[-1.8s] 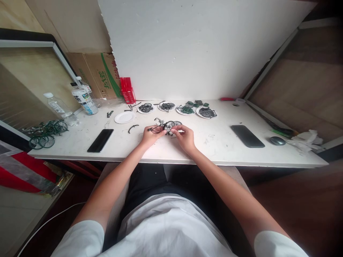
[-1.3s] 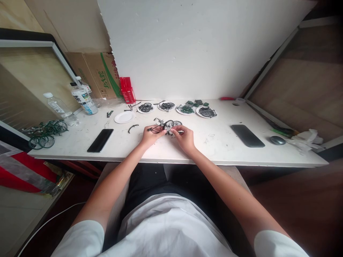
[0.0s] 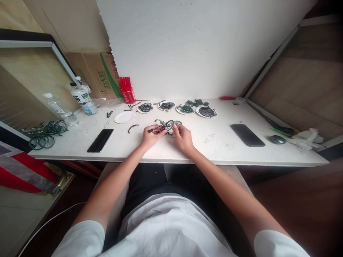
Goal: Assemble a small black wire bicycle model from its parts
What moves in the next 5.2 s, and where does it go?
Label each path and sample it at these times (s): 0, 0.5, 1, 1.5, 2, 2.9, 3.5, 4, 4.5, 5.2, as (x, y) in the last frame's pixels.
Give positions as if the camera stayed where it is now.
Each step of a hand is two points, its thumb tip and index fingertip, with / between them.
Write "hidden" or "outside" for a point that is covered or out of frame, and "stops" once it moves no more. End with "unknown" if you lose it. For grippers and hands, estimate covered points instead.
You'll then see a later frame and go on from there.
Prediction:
right hand: (174, 125)/(172, 131) (174, 126)/(173, 127) (175, 125)/(174, 127) (175, 126)/(175, 123) (171, 129)/(171, 130) stops

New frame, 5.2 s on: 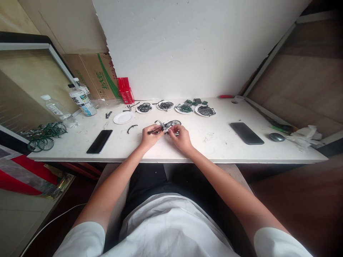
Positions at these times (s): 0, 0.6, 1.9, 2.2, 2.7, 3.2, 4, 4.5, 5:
right hand: (170, 130)/(171, 132) (170, 128)/(171, 132) (171, 128)/(170, 133) (170, 130)/(171, 132) (171, 127)/(171, 131) (176, 126)/(172, 124) (177, 124)/(174, 125) (176, 125)/(175, 125) (169, 129)/(171, 128)

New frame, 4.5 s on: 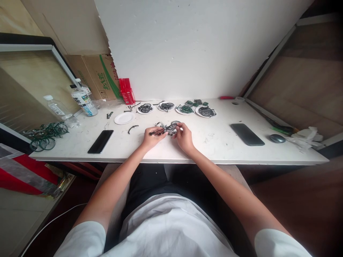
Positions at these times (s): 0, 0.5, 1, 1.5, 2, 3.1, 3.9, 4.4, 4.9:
right hand: (177, 125)/(175, 126) (170, 129)/(172, 129) (170, 130)/(172, 133) (170, 130)/(172, 134) (170, 130)/(172, 133) (171, 129)/(172, 134) (170, 130)/(171, 131) (171, 129)/(171, 135) (171, 131)/(172, 134)

